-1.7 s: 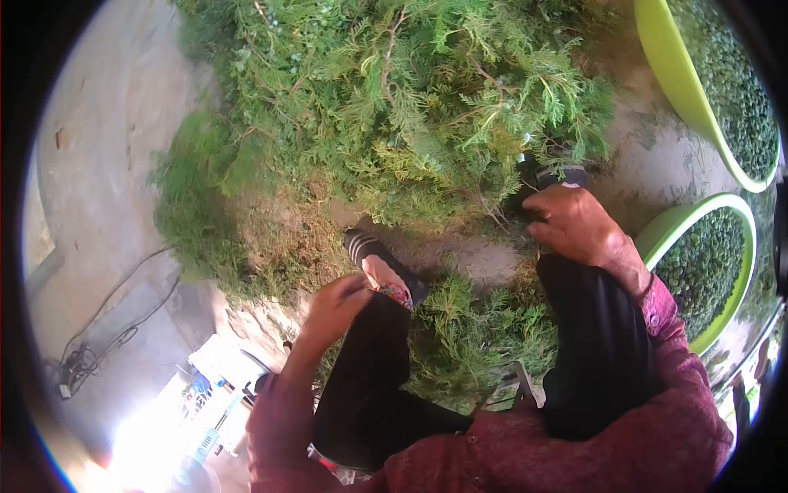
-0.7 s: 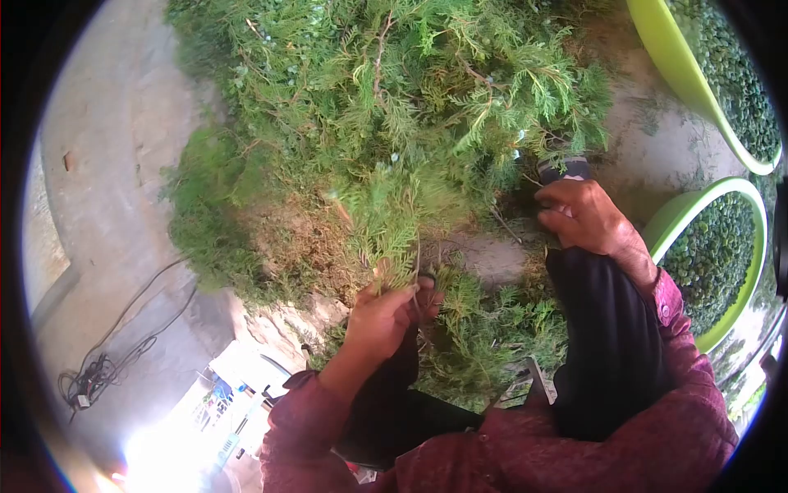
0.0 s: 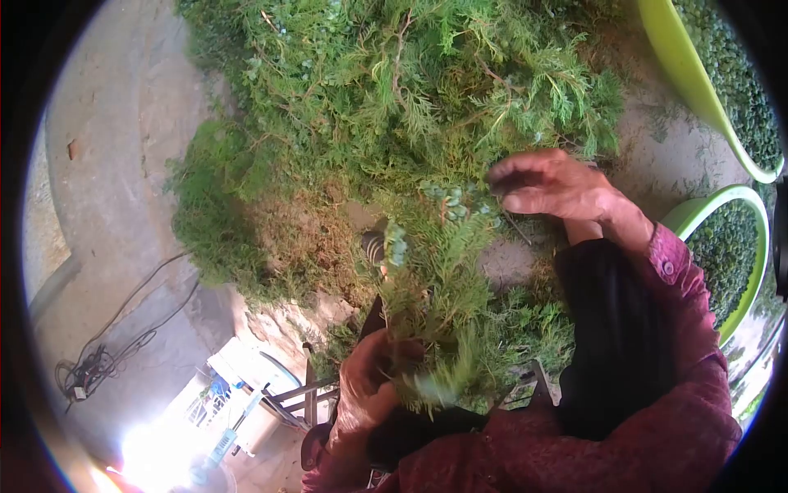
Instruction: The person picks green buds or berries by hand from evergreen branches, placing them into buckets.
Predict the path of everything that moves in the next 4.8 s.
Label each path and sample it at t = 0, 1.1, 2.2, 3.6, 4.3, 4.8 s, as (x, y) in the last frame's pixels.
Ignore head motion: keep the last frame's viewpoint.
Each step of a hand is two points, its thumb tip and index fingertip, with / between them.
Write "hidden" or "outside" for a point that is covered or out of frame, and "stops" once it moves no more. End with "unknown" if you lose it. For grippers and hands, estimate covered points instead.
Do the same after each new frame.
leafy evergreen sprig with berries: (433, 283) (461, 302) (421, 342) (438, 333) (410, 306) (406, 318)
left hand: (410, 376)/(404, 331) (435, 337)/(441, 325) (408, 360)/(401, 363) (408, 340)/(413, 337) (381, 313)/(389, 326) (426, 362)/(386, 285)
right hand: (509, 203)/(492, 179) (459, 233)/(433, 201) (561, 193)/(558, 202) (602, 195)/(595, 184) (465, 231)/(443, 205) (448, 286)/(435, 271)

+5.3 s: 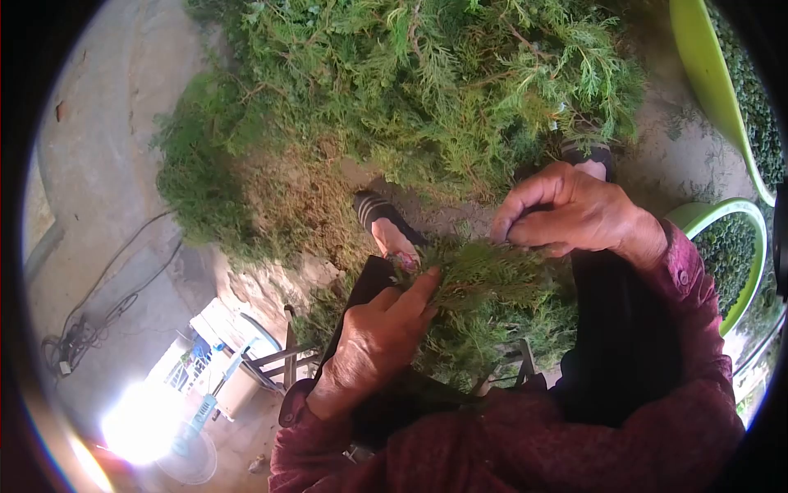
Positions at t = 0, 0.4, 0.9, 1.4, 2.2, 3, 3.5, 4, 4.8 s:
leafy evergreen sprig with berries: (474, 286) (419, 255) (384, 224) (424, 224) (448, 250) (463, 261) (465, 291) (430, 237) (366, 244)
handful of green berries: hidden (551, 190) (485, 195) hidden hidden hidden hidden (518, 208) (586, 203)
left hand: (424, 308)/(427, 267) (385, 292)/(401, 281) (355, 288)/(412, 280) (399, 278)/(430, 296) (397, 284)/(408, 294) (413, 303)/(419, 300) (413, 315)/(421, 301) (383, 290)/(381, 271) (344, 286)/(356, 292)
right hand: (516, 234)/(503, 241) (546, 170)/(537, 181) (476, 220)/(472, 216) (522, 96)/(507, 117) (503, 234)/(490, 225) (490, 239)/(476, 208) (588, 112)/(571, 107) (524, 238)/(493, 221) (580, 235)/(577, 226)

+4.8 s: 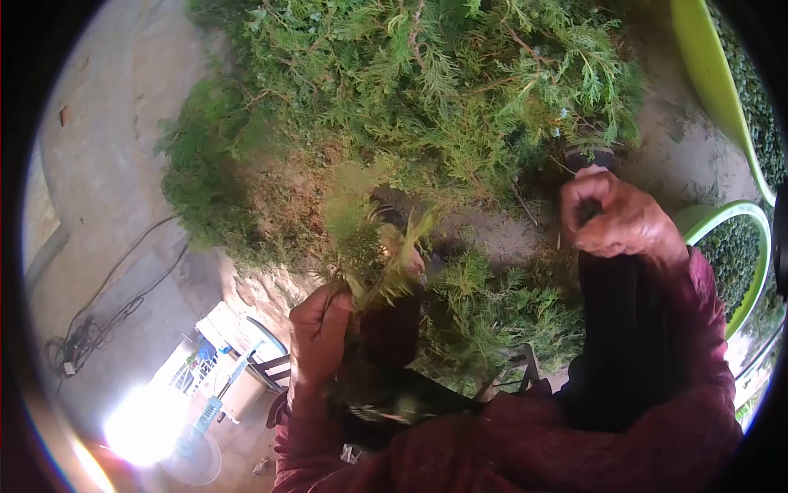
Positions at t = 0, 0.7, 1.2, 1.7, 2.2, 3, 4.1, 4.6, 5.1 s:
leafy evergreen sprig with berries: (369, 253) (336, 230) (359, 267) (390, 259) hidden hidden hidden hidden hidden
left hand: (348, 294)/(360, 299) (333, 275)/(356, 283) (346, 253)/(366, 265) (372, 264)/(376, 271) (308, 362)/(305, 360) (489, 207)/(476, 198) (461, 222)/(458, 219) (423, 185)/(409, 163) (411, 186)/(403, 182)
right hand: (581, 244)/(578, 234) (589, 177)/(590, 178) (532, 211)/(531, 179) (431, 277)/(428, 267) (570, 148)/(562, 151) (573, 124)/(568, 133) (554, 154)/(548, 167) (521, 196)/(533, 226) (519, 202)/(530, 218)

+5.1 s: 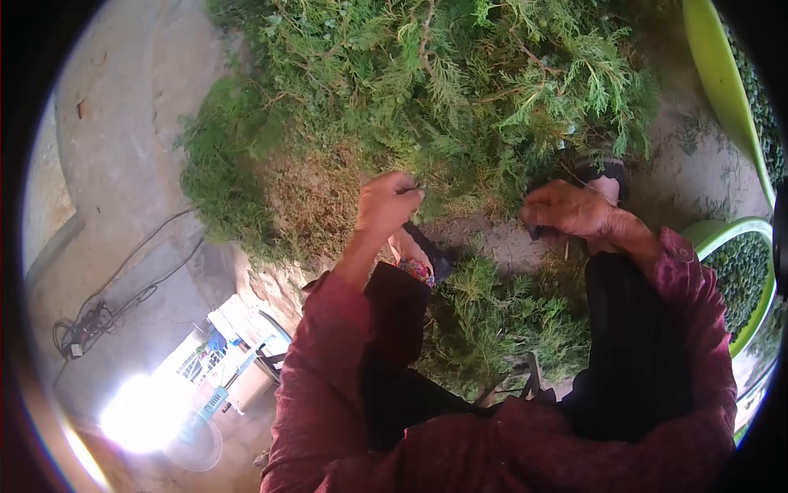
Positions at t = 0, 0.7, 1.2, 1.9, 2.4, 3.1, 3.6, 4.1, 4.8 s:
forked evergreen branch with woody stem: (443, 179) (474, 250) (315, 313) (184, 336) (178, 340) (259, 461) (266, 484) (259, 460) (235, 388)
left hand: (420, 193)/(412, 188) (476, 315)/(470, 300) (260, 327)/(283, 283) (170, 345)/(174, 335) (167, 354)/(166, 340) (238, 461)/(223, 431) (248, 486)/(242, 469) (189, 455)/(201, 420) (174, 376)/(170, 356)
right hand: (521, 213)/(533, 229) (468, 188)/(478, 212) (377, 391)/(388, 369) outside (146, 474)/(139, 445) (173, 464)/(155, 417) outside/(204, 460) (222, 473)/(215, 461) outside/(180, 470)

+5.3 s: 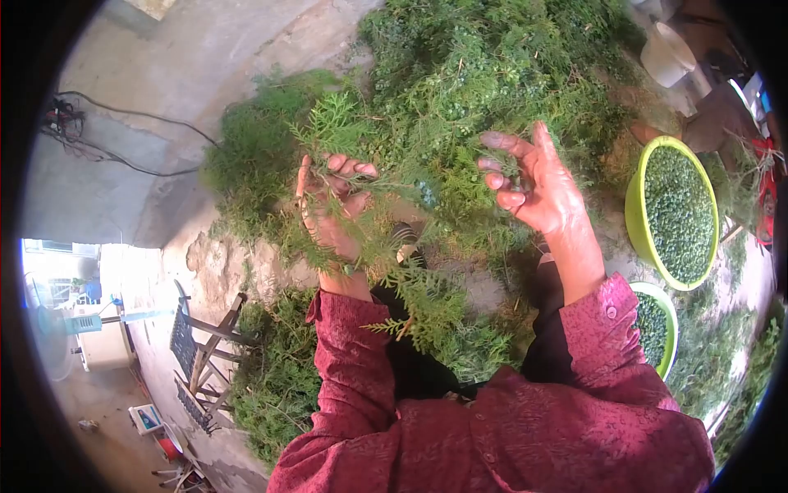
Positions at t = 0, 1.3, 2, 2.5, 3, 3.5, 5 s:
forked evergreen branch with woody stem: (388, 228) (425, 234) (448, 259) (473, 284) (437, 271) (435, 273) (450, 285)
left hand: (312, 168)/(319, 150) (418, 171)/(401, 159) (420, 159)/(421, 162) (429, 175)/(437, 184) (369, 158)/(383, 175) (365, 161)/(371, 176) (468, 265)/(479, 237)
right hand: (541, 122)/(488, 142) (481, 172)/(479, 176) (659, 380)/(663, 373) (674, 350)/(671, 344) (540, 290)/(546, 266) (477, 283)/(490, 257) (587, 264)/(588, 254)

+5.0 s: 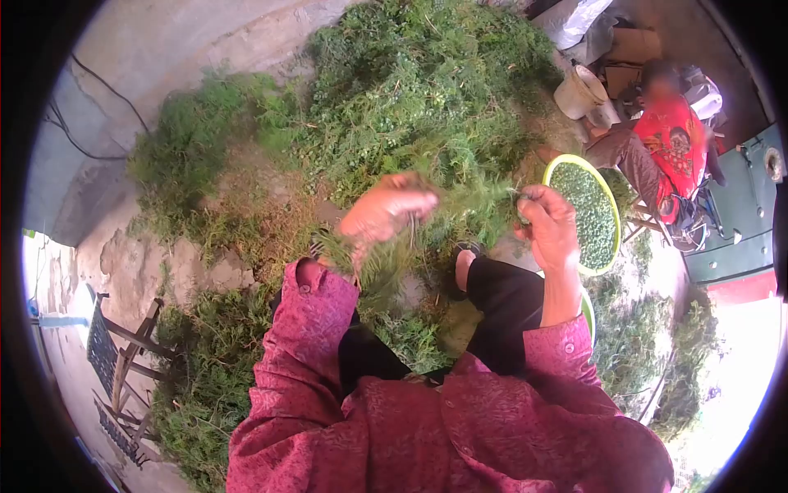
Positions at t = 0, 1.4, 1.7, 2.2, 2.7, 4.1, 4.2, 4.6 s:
forked evergreen branch with woody stem: (419, 228) (390, 199) (395, 203) (409, 200) (408, 197) (423, 206) (412, 213) (440, 208)
left hand: (438, 204)/(438, 192) (326, 125)/(338, 136) (341, 120)/(348, 131) (353, 124)/(363, 136) (338, 123)/(347, 134) (350, 122)/(356, 134) (341, 120)/(345, 132) (347, 124)/(349, 134)
right hand: (525, 200)/(524, 194) (452, 221)/(446, 220) (435, 241)/(430, 235) (436, 228)/(426, 218) (429, 221)/(422, 219) (417, 226)/(416, 218) (425, 230)/(423, 222) (518, 253)/(510, 242)

